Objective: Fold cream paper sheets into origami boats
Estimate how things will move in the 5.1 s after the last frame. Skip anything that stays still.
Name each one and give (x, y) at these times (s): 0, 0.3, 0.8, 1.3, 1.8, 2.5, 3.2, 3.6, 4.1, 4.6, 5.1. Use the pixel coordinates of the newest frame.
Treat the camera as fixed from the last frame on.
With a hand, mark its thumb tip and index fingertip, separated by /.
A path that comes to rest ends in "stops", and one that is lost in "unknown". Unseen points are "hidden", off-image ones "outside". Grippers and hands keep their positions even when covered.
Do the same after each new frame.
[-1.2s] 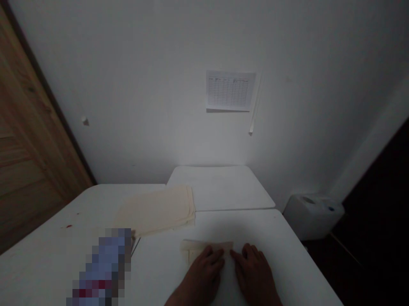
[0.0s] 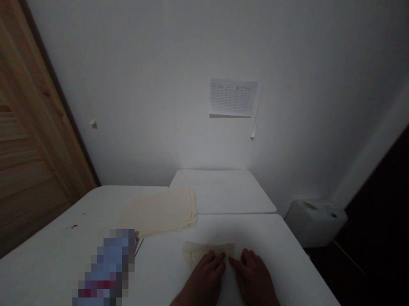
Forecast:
folded cream paper sheet: (208, 254) (209, 254) (208, 264) (209, 268) (210, 269) (212, 269) stops
left hand: (217, 280)/(229, 268) (213, 279)/(226, 268) (183, 255)/(188, 245) (189, 253)/(187, 261) (191, 255)/(191, 264) (204, 254)/(204, 259) (192, 257)/(198, 248) (201, 291)/(206, 270) (209, 291)/(214, 264) (211, 294)/(213, 264) (204, 284)/(211, 280)
right hand: (243, 269)/(229, 258) (242, 263)/(234, 254) (231, 254)/(228, 248) (231, 254)/(229, 257) (233, 255)/(229, 258) (234, 254)/(229, 257) (232, 255)/(227, 257) (233, 254)/(227, 257) (234, 255)/(227, 256) (233, 256)/(226, 258) (236, 267)/(225, 262)

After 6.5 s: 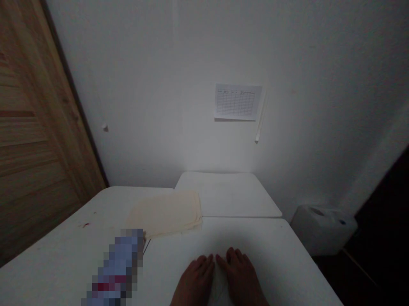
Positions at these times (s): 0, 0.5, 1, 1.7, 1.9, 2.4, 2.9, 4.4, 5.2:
folded cream paper sheet: (217, 271) (215, 273) (216, 276) (216, 274) (216, 274) (220, 256) (221, 261) (208, 260) (205, 264)
left hand: (202, 280)/(216, 263) (194, 277)/(199, 264) (193, 267)/(197, 268) (192, 268)/(197, 263) (194, 267)/(194, 269) (198, 265)/(204, 269) (191, 285)/(206, 275) (201, 269)/(202, 279) (197, 267)/(198, 267)
right hand: (233, 271)/(216, 257) (240, 268)/(234, 259) (239, 267)/(236, 260) (240, 264)/(238, 262) (239, 261)/(238, 262) (245, 256)/(244, 264) (252, 271)/(241, 268) (217, 265)/(215, 271) (216, 269)/(205, 266)

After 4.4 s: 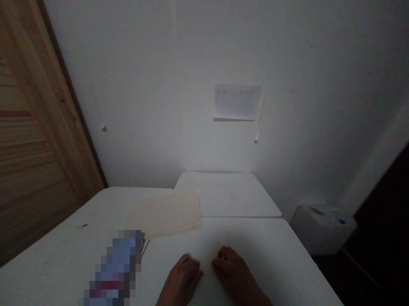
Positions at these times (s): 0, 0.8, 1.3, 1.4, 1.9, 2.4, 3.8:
folded cream paper sheet: (209, 260) (206, 265) (206, 264) (205, 264) (206, 266) (205, 271) (202, 274)
left hand: (202, 269)/(203, 279) (198, 268)/(199, 268) (198, 267)/(202, 264) (199, 267)/(201, 272) (191, 281)/(207, 275) (185, 288)/(207, 275) (191, 289)/(198, 274)
right hand: (218, 266)/(215, 271) (216, 270)/(205, 266) (216, 268)/(206, 267) (216, 269)/(205, 267) (217, 269)/(206, 267) (218, 272)/(202, 263) (207, 269)/(205, 271)

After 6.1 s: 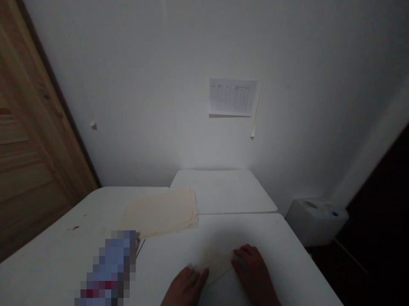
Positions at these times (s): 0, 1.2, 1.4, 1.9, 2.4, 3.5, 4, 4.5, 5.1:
folded cream paper sheet: (217, 263) (225, 256) (225, 256) (227, 255) (227, 256) (225, 258) (227, 260) (223, 259) (214, 261)
left hand: (195, 284)/(209, 271) (216, 259)/(225, 252) (218, 257)/(223, 254) (220, 256)/(225, 254) (222, 257)/(225, 258) (219, 263)/(225, 263) (219, 263)/(224, 262) (214, 253)/(221, 249) (201, 284)/(202, 282)
right hand: (237, 260)/(233, 255) (235, 257)/(230, 238) (234, 256)/(229, 240) (235, 255)/(229, 239) (234, 254)/(229, 244) (236, 264)/(224, 255) (243, 266)/(231, 255) stops

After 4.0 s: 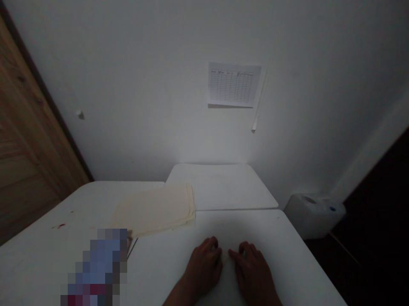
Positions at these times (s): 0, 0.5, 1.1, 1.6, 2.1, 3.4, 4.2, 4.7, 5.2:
folded cream paper sheet: (225, 257) (221, 256) (212, 258) (211, 260) (205, 250) (211, 251) (213, 260) (214, 253) (215, 256)
left hand: (216, 260)/(222, 259) (212, 251)/(219, 247) (198, 282)/(199, 280) unknown
right hand: (242, 262)/(229, 252) (241, 262)/(231, 251) (239, 260)/(232, 253) (235, 263)/(227, 258) (227, 255)/(222, 255) (219, 259)/(221, 240) (224, 248)/(218, 243) (232, 252)/(224, 245) (228, 248)/(224, 243)

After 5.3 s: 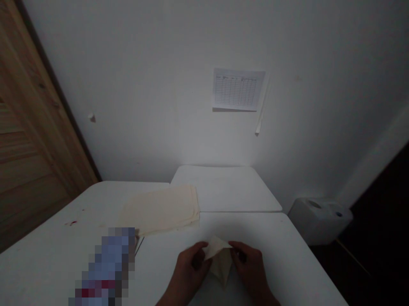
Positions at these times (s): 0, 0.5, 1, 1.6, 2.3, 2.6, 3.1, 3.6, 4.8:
folded cream paper sheet: (219, 258) (215, 258) (221, 271) (222, 278) (218, 277) (217, 277) (218, 279) (221, 280) (226, 279)
left hand: (208, 259)/(209, 247) (201, 254)/(210, 253) (208, 260)/(217, 263) (215, 257)/(216, 268) (209, 255)/(211, 252) (203, 261)/(208, 258) (211, 270)/(219, 271) (215, 277)/(223, 270) (214, 300)/(222, 267)
right hand: (232, 249)/(228, 244) (236, 256)/(228, 249) (226, 241)/(223, 248) (225, 245)/(224, 253) (222, 247)/(221, 253) (224, 252)/(220, 252) (224, 255)/(219, 254) (228, 256)/(221, 255) (241, 285)/(236, 283)

